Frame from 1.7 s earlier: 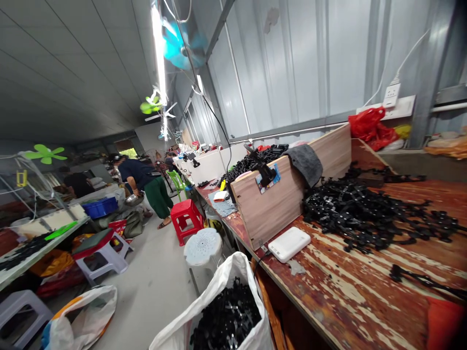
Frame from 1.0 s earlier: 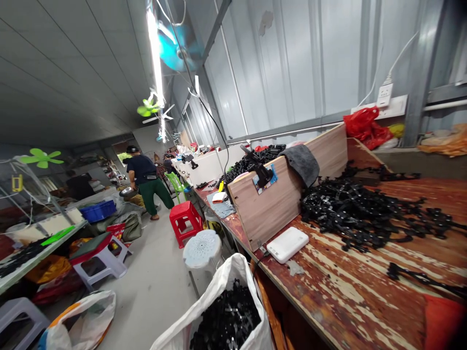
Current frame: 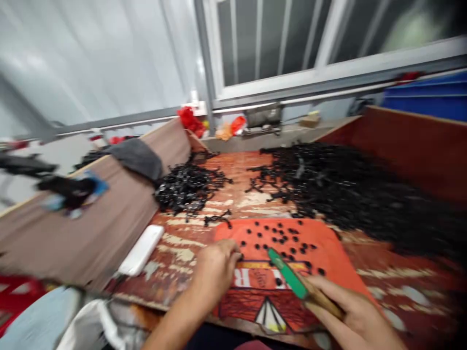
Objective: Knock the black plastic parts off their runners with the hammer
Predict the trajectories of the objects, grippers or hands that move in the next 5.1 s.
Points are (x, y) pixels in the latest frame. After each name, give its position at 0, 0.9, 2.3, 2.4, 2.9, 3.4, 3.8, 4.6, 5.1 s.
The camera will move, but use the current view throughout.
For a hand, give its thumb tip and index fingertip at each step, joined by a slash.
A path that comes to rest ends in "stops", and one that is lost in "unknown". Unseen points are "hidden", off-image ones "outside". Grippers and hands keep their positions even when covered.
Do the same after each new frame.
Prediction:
green-headed hammer with wooden handle: hidden (313, 264) (330, 246) (319, 236) (262, 230) (269, 228) (258, 233) (247, 245) (289, 244)
black plastic lattice piece: (217, 220) (224, 216) (241, 202) (240, 214) (246, 241) (254, 254) (241, 262) (234, 272) (223, 252)
left hand: (237, 254)/(241, 261) (228, 225)/(230, 224) (246, 191)/(244, 192) (244, 201)/(242, 200) (247, 241)/(254, 229) (237, 240)/(238, 221) (231, 253)/(228, 225) (255, 268)/(248, 262) (239, 235)/(233, 242)

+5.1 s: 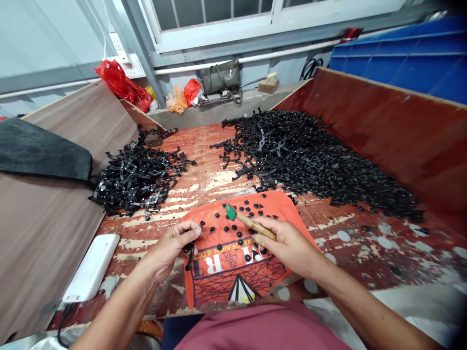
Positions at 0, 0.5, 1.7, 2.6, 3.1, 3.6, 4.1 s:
green-headed hammer with wooden handle: (253, 225) (257, 227) (236, 220) (234, 224) (223, 228) (257, 236) (253, 242)
black plastic lattice piece: (192, 245) (199, 231) (206, 231) (210, 245) (213, 251) (211, 249) (208, 246)
left hand: (203, 230)/(198, 237) (206, 230)/(208, 236) (208, 231)/(208, 239) unknown
right hand: (254, 237)/(244, 229) (260, 238)/(248, 228) (242, 233)/(223, 212) (230, 239)/(230, 239) (225, 244)/(220, 242) (259, 248)/(245, 234) (258, 253)/(242, 240)

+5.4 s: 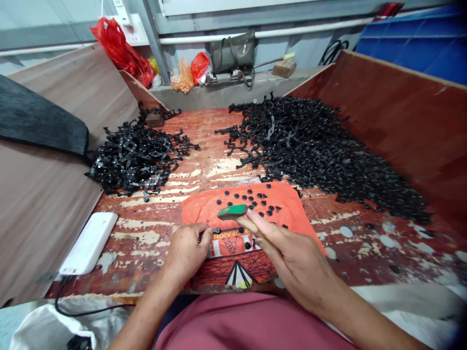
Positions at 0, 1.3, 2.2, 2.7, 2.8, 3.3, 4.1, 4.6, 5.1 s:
green-headed hammer with wooden handle: (251, 226) (241, 220) (263, 216) (264, 214) (263, 215) (255, 206) (251, 200) (249, 202) (243, 195)
black plastic lattice piece: (209, 233) (227, 246) (204, 209) (213, 203) stops
left hand: (210, 228)/(204, 245) (232, 226)/(222, 207) (214, 206)/(205, 201) (221, 200)/(213, 198) (221, 199)/(212, 198) stops
right hand: (258, 239)/(240, 215) (235, 235)/(234, 235) (261, 227)/(256, 225) (265, 225)/(265, 231) (264, 226)/(264, 232) (262, 213)/(244, 192) (256, 206)/(239, 186) (256, 208)/(238, 190) (251, 207)/(233, 185)

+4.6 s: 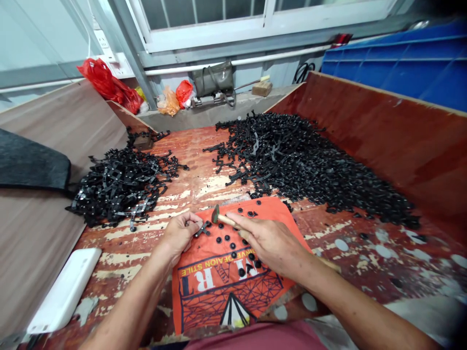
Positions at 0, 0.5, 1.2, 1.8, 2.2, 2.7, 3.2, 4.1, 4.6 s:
green-headed hammer with wooden handle: (238, 226) (231, 218) (230, 227) (226, 222) (216, 243) (264, 239) (257, 246) stops
black plastic lattice piece: (201, 229) (200, 231) (199, 232) (214, 240) (214, 268) (203, 250) (206, 250) (206, 247) (206, 246)
left hand: (206, 223)/(201, 224) (206, 223)/(200, 225) (206, 224)/(199, 225) (215, 241)/(212, 223) (212, 254)/(216, 258) (210, 239)/(203, 253) (213, 238)/(209, 250) stops
right hand: (245, 231)/(225, 213) (240, 230)/(219, 209) (239, 232)/(217, 213) (227, 235)/(227, 235) (223, 253)/(231, 261) (267, 249)/(259, 245) (262, 252)/(244, 233) (262, 252)/(242, 230) (261, 251)/(241, 230)

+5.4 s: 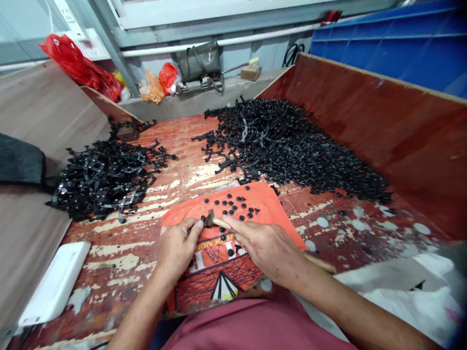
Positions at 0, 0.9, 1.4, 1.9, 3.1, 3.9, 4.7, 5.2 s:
green-headed hammer with wooden handle: (236, 230) (234, 230) (272, 198) (280, 219) (244, 212) (233, 218) (236, 224) (253, 212)
black plastic lattice piece: hidden hidden hidden hidden (208, 216) (206, 253) (203, 225) (182, 238)
right hand: (240, 236)/(221, 216) (243, 237)/(220, 217) (276, 208)/(267, 182) (282, 227)/(274, 207) (237, 212)/(228, 213) (227, 233)/(223, 230) (221, 228)/(226, 230) (242, 218)/(238, 215)

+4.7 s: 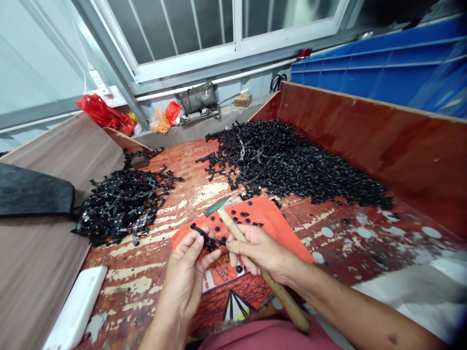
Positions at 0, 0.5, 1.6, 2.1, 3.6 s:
green-headed hammer with wooden handle: (241, 238) (255, 226) (258, 240) (249, 241) (249, 244)
black plastic lattice piece: (211, 241) (193, 255) (217, 241) stops
left hand: (209, 237)/(207, 232) (198, 237)/(203, 251) (218, 237)/(216, 252) stops
right hand: (227, 243)/(233, 244) (245, 232)/(242, 230) (263, 246)/(244, 227) (251, 250)/(234, 228) (251, 249)/(237, 230)

